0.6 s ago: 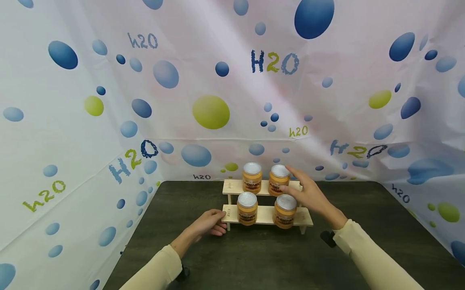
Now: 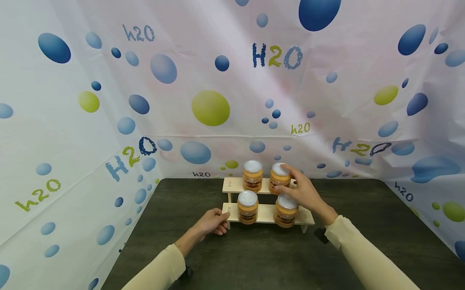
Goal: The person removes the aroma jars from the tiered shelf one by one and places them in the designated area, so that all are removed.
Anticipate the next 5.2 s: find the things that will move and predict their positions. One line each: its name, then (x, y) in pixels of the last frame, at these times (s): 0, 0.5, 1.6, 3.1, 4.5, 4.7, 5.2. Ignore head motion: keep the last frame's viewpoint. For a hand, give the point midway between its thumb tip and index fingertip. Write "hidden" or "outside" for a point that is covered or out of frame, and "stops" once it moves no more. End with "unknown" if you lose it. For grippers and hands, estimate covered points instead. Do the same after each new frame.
orange aroma jar with silver lid: (280, 178) (280, 178) (294, 172) (312, 175) (331, 182) (331, 184) (331, 192)
right hand: (279, 175) (278, 174) (292, 168) (311, 170) (331, 177) (331, 180) (331, 186)

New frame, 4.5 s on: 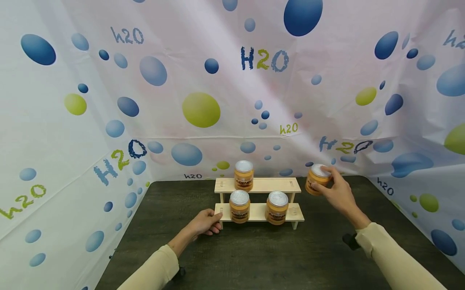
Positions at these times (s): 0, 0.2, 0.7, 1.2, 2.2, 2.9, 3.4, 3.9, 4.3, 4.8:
orange aroma jar with silver lid: (318, 180) (318, 181) (318, 188) (316, 193) (314, 200) (312, 202) (312, 202) (312, 202) stops
right hand: (318, 175) (318, 177) (318, 183) (316, 188) (313, 196) (311, 199) (310, 199) (311, 200) stops

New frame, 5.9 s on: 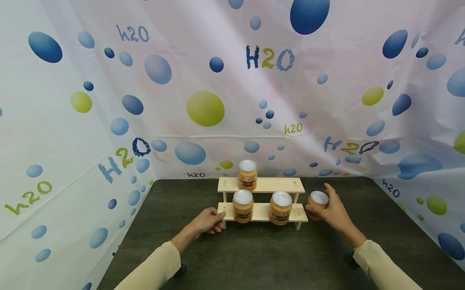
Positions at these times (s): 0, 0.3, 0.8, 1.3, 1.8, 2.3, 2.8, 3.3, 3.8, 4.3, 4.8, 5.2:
right hand: (317, 194) (312, 181) (291, 165) (280, 161) (269, 162) (258, 165) (249, 169) (245, 171) stops

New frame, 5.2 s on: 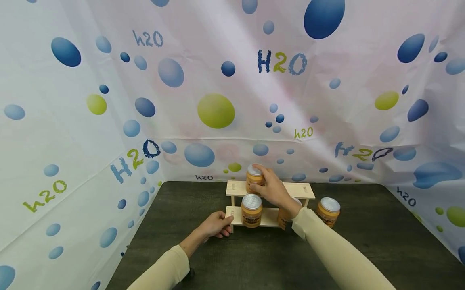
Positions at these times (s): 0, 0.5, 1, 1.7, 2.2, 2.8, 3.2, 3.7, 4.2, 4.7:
orange aroma jar with silver lid: (255, 179) (260, 176) (265, 178) (267, 176) (270, 177) (275, 174) (281, 174) (288, 173) (299, 172) (309, 174)
right hand: (251, 175) (256, 172) (261, 174) (263, 171) (265, 172) (271, 170) (277, 169) (285, 169) (296, 167) (306, 169)

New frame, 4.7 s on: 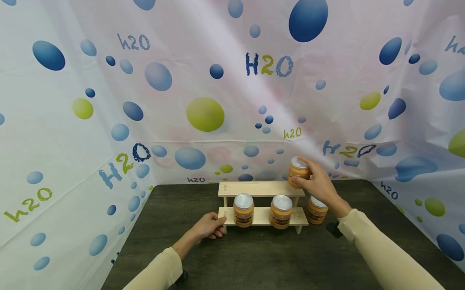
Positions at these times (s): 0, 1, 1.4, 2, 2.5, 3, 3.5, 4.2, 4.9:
orange aroma jar with silver lid: (299, 172) (316, 177) (323, 178) (337, 184) (343, 191) (346, 199) (342, 206) (339, 211) (339, 212)
right hand: (296, 167) (313, 172) (321, 173) (335, 177) (341, 184) (344, 194) (341, 201) (338, 206) (340, 208)

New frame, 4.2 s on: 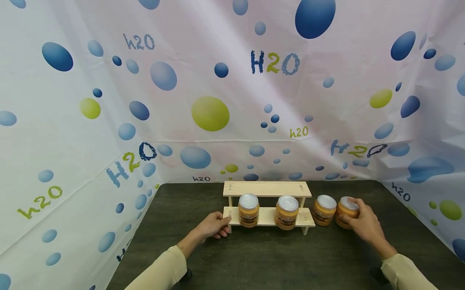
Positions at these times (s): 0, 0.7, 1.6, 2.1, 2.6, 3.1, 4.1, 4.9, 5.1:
right hand: (346, 207) (348, 209) (347, 211) (345, 197) (306, 202) (291, 208) (283, 211) (283, 209) (286, 208)

